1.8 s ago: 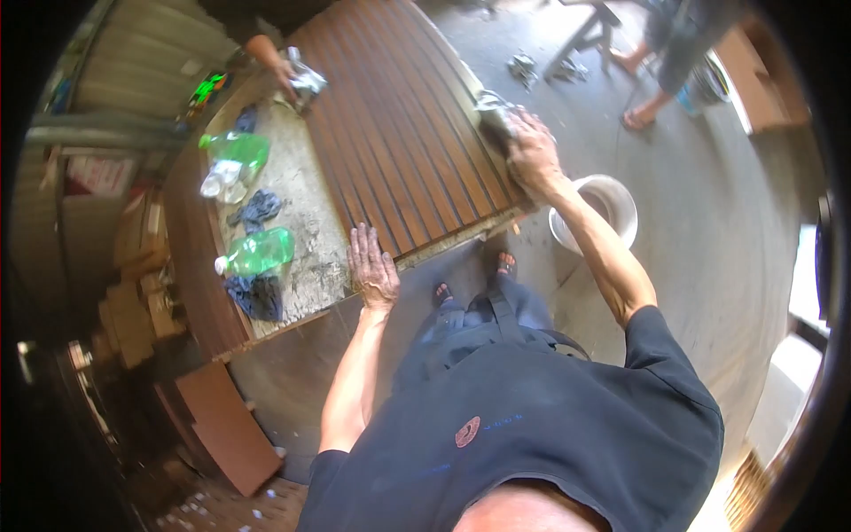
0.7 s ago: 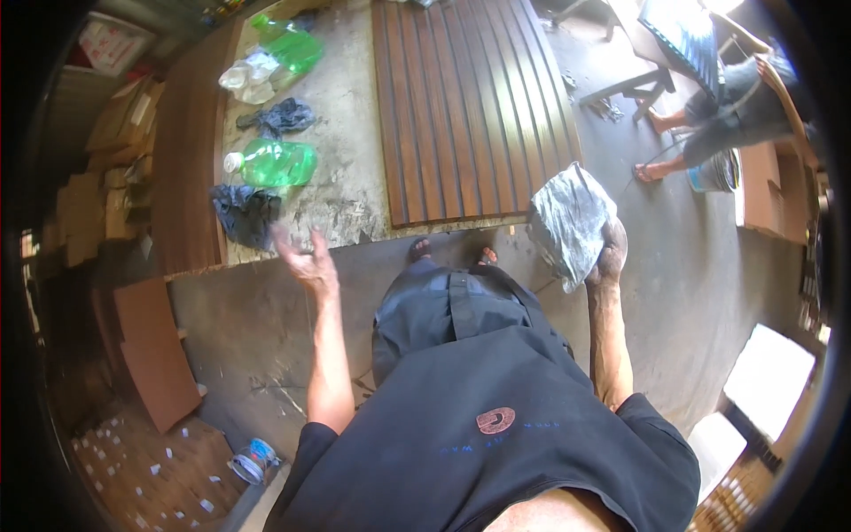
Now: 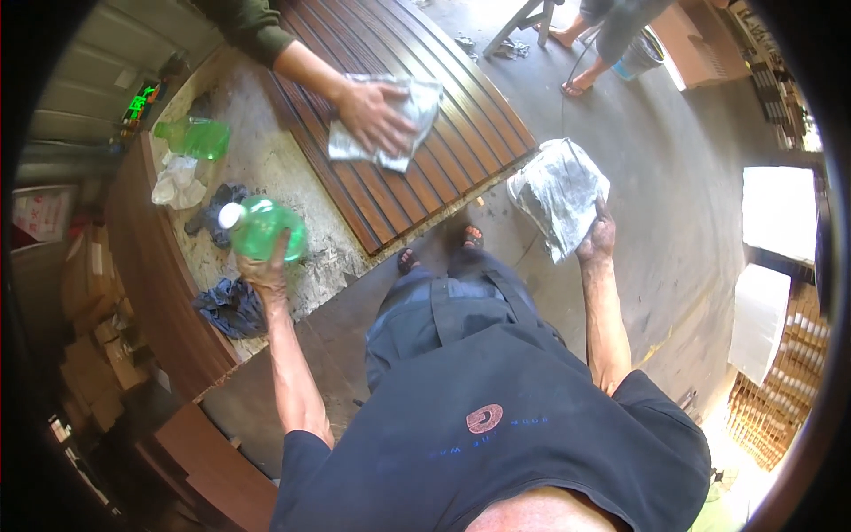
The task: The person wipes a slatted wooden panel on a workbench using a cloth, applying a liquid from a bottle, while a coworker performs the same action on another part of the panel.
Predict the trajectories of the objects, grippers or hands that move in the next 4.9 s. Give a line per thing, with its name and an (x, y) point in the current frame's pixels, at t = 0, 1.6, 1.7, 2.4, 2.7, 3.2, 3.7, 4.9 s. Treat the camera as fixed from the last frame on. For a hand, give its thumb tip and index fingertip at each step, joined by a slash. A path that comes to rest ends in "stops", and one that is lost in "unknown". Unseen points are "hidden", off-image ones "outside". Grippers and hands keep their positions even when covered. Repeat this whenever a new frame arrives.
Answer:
light grey stained cloth: (558, 194) (540, 212) (542, 213) (493, 83) (509, 102) (490, 74) (512, 119) (376, 111)
green bottle with white cap: (265, 229) (458, 146) (451, 150) (284, 193) (285, 213) stops
left hand: (286, 227)/(256, 212) (447, 161)/(413, 147) (440, 165)/(407, 152) (296, 201)/(268, 198) (332, 242)/(305, 245) (399, 229)/(360, 223) (401, 236)/(364, 230) (422, 223)/(387, 217)
right hand: (598, 195)/(579, 179) (571, 206)/(553, 192) (573, 205)/(555, 191) (466, 102)/(459, 71) (496, 119)/(486, 86) (482, 108)/(463, 79) (507, 137)/(487, 103) (384, 150)/(352, 140)

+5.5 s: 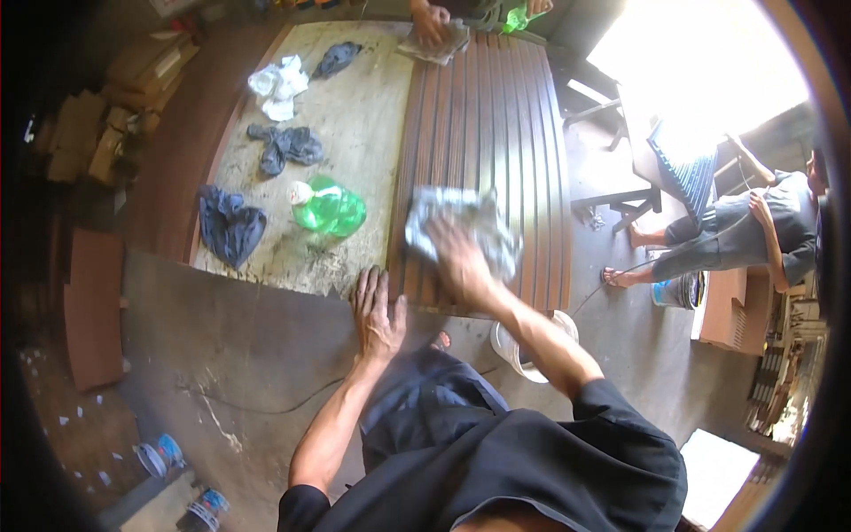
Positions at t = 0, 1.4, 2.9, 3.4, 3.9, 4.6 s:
light grey stained cloth: (463, 231) (558, 223) (451, 165) (442, 169) (441, 240) (486, 229)
left hand: (403, 296)/(384, 268) (415, 245)/(399, 213) (404, 259)/(382, 234) (403, 263)/(390, 241) (401, 262)/(391, 242) (404, 253)/(394, 232)
right hand: (442, 257)/(432, 222) (538, 223)/(549, 194) (435, 185)/(424, 152) (427, 184)/(420, 160) (435, 256)/(411, 226) (470, 245)/(461, 209)

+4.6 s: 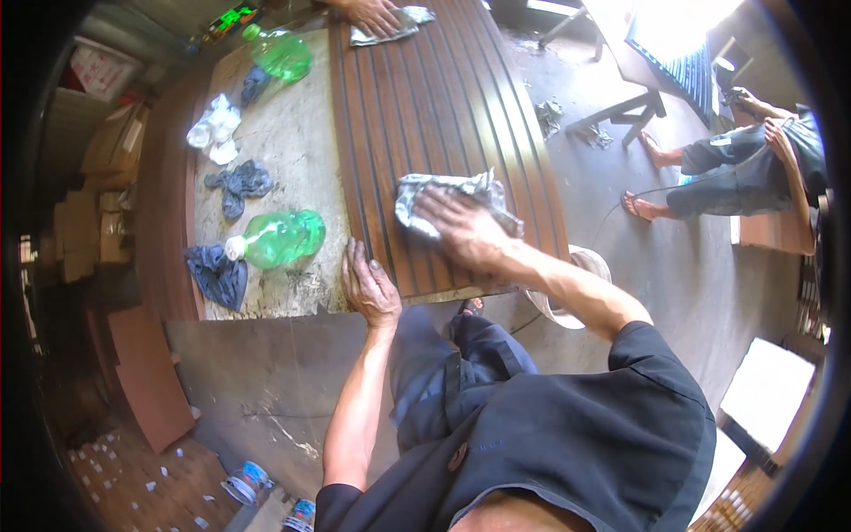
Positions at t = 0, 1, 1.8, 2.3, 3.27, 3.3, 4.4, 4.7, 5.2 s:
light grey stained cloth: (455, 207) (559, 294) (443, 335) (445, 350) (473, 385) (473, 384) (454, 399) (384, 398) (276, 314)
slatted wooden panel: (439, 140) (433, 127) (393, 68) (379, 58) (366, 59) (369, 59) outside stops
left hand: (376, 261)/(362, 243) (370, 243)/(363, 210) (378, 239)/(376, 209) (365, 243)/(373, 224) (353, 255)/(358, 234) (353, 255)/(358, 234) (383, 279)/(379, 253) (370, 371)/(393, 348) (273, 293)/(273, 271)
right hand: (444, 229)/(419, 196) (584, 295)/(575, 275) (486, 341)/(473, 309) (466, 358)/(468, 337) (480, 376)/(487, 367) (480, 377)/(487, 368) (464, 403)/(465, 392) (403, 402)/(403, 390) (308, 302)/(314, 290)

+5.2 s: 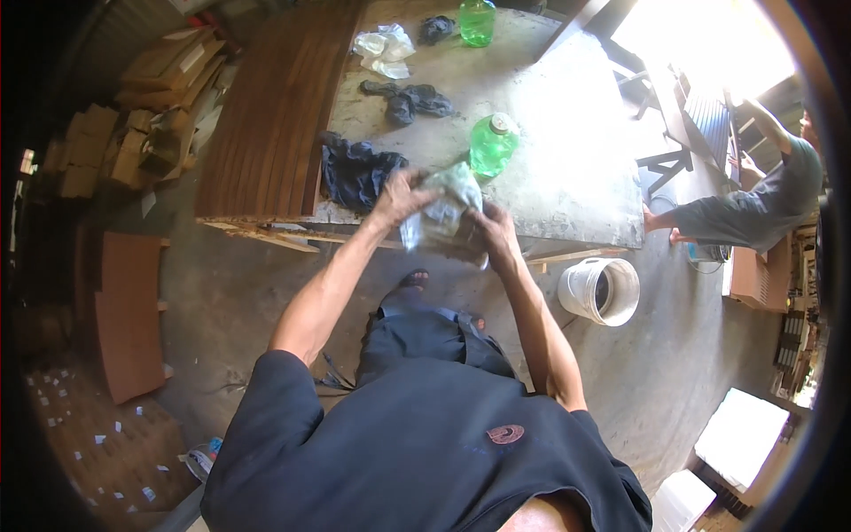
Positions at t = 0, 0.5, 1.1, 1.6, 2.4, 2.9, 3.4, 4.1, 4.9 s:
dark blue-grey cloth: (356, 172) (367, 185) (416, 86) (564, 207) (595, 296) (600, 332) (591, 348) (592, 321) (594, 266)
left hand: (438, 194)/(432, 179) (351, 163)/(362, 141) (390, 79)/(401, 64) (553, 211)/(557, 200) (599, 289)/(600, 272) (592, 366)/(619, 346) (503, 222)/(505, 204) (522, 201)/(525, 179) (508, 190)/(515, 169)
right hand: (468, 215)/(467, 210) (509, 260)/(511, 251) (502, 254)/(490, 240) (552, 239)/(540, 231) (584, 304)/(564, 291) (580, 328)/(581, 310) (591, 353)/(592, 330) (585, 319)/(598, 303) (576, 263)/(593, 247)

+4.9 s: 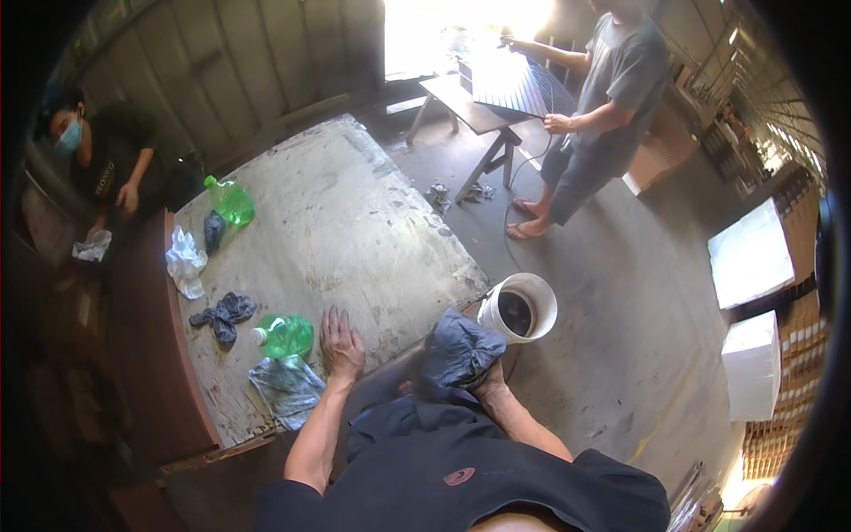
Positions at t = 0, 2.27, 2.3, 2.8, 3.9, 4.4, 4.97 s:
green bottle with white cap: (285, 336) (285, 336) (285, 336) (285, 336) (285, 336) (301, 345) (238, 349)
dark blue-grey cloth: (460, 351) (517, 340) (515, 340) (531, 339) (546, 347) (520, 342) (504, 349)
left hand: (354, 331)/(346, 311) (354, 338)/(343, 315) (349, 340)/(338, 316) (361, 332)/(347, 313) (360, 325)/(347, 305) (323, 354)/(284, 359) (254, 341)/(231, 341)
right hand: (447, 354)/(453, 329) (545, 325)/(518, 313) (538, 328)/(516, 315) (563, 323)/(534, 316) (569, 332)/(546, 326) (537, 339)/(521, 326) (532, 344)/(512, 331)

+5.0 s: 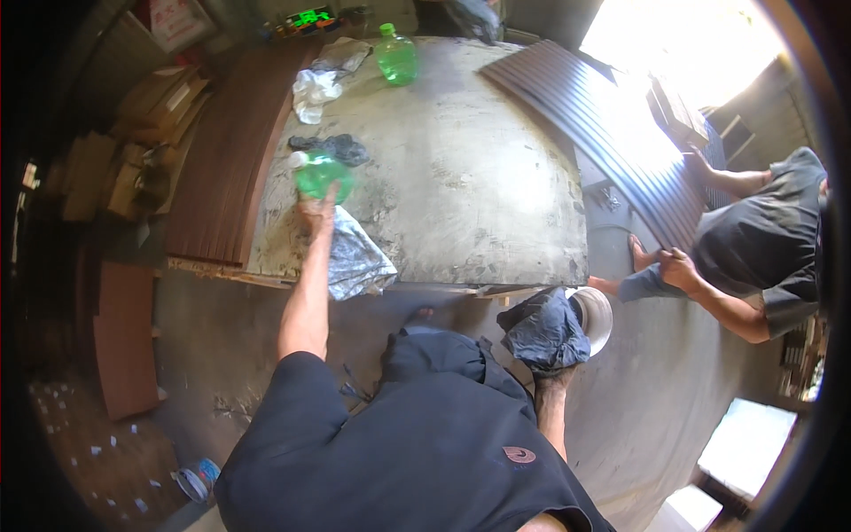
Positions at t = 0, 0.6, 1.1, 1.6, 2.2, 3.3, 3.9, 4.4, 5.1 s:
dark blue-grey cloth: (544, 330) (513, 337) (562, 282) (528, 262) (586, 237) (538, 121) (537, 158) (553, 203) (567, 250)
slatted wooden panel: (614, 140) (614, 140) (517, 182) (531, 177) (530, 175) (532, 181) (523, 182) (513, 181) (517, 194)
left hand: (341, 181)/(318, 170) (378, 228)/(369, 209) (453, 267)/(452, 238) (450, 265)/(447, 246) (509, 283)/(513, 257) (509, 286)/(511, 256) (532, 304)/(527, 297) (514, 287)/(515, 300) (511, 282)/(512, 300)
right hand: (568, 343)/(561, 320) (550, 353)/(534, 328) (531, 291)/(541, 275) (519, 305)/(518, 287) (583, 254)/(585, 227) (531, 131)/(536, 111) (536, 175)/(532, 152) (565, 214)/(555, 192) (569, 259)/(567, 232)

